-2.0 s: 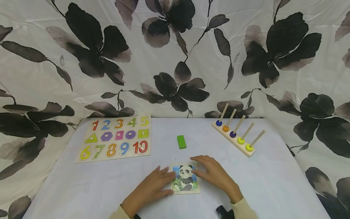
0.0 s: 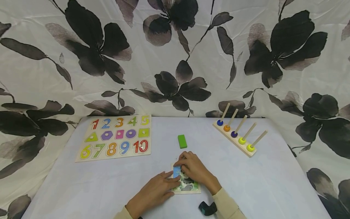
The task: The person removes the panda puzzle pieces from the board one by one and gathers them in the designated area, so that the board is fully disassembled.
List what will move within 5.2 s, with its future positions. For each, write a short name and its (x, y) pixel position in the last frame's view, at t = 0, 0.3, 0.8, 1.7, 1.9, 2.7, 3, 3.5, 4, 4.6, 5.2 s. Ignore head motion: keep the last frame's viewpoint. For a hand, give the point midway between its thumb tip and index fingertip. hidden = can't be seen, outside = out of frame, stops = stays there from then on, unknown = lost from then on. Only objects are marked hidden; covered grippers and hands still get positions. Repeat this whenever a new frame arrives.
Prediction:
blue sky corner puzzle piece: (177, 169) (177, 169) (176, 168) (176, 169) (178, 167) (207, 167) (206, 168) hidden hidden hidden hidden
right hand: (173, 164) (173, 164) (172, 165) (172, 165) (174, 162) (203, 163) (202, 162) (184, 163) (176, 167) stops

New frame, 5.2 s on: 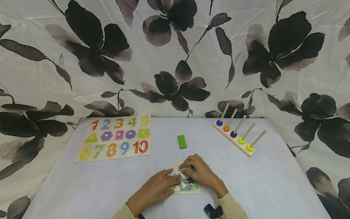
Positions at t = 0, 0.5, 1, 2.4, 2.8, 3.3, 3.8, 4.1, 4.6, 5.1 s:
panda face puzzle piece: (185, 168) (186, 168) (186, 168) (220, 165) (220, 167) stops
right hand: (176, 169) (178, 166) (179, 167) (214, 163) (215, 164) (215, 164) (215, 164) (215, 164) (201, 162) (186, 165)

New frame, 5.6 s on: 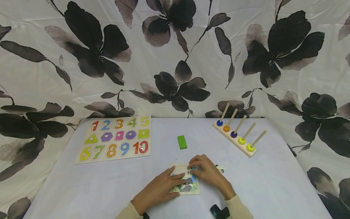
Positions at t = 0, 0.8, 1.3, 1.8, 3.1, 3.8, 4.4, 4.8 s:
panda ear and sky corner puzzle piece: (193, 169) (193, 170) (192, 169) (192, 169) (225, 164) (234, 169) stops
right hand: (184, 169) (184, 170) (183, 169) (186, 166) (218, 161) (227, 166) (227, 165) (221, 158)

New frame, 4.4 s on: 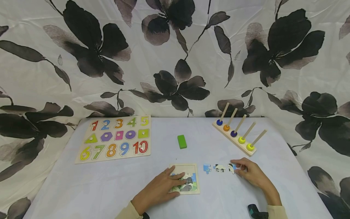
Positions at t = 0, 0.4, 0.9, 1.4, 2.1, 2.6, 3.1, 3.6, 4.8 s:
right hand: (227, 165) (221, 157) (185, 163) (175, 173) stops

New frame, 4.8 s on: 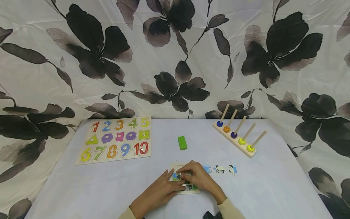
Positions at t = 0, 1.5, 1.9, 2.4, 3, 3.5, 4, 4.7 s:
blue and green puzzle piece with panda paw: (177, 176) (199, 170) (209, 174) (210, 179) (209, 180) (209, 180) hidden hidden
right hand: (174, 173) (196, 166) (207, 170) (207, 174) (205, 176) (204, 174) (189, 171) (182, 170)

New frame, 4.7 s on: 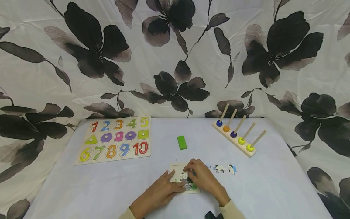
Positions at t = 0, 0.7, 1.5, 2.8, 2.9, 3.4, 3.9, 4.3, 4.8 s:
panda chin and body puzzle piece: (184, 176) (184, 176) (184, 175) (184, 176) (184, 176) (183, 176) (183, 175) (186, 172) (200, 169)
right hand: (181, 170) (181, 169) (181, 169) (180, 172) (180, 171) (180, 171) (181, 170) (183, 168) (196, 166)

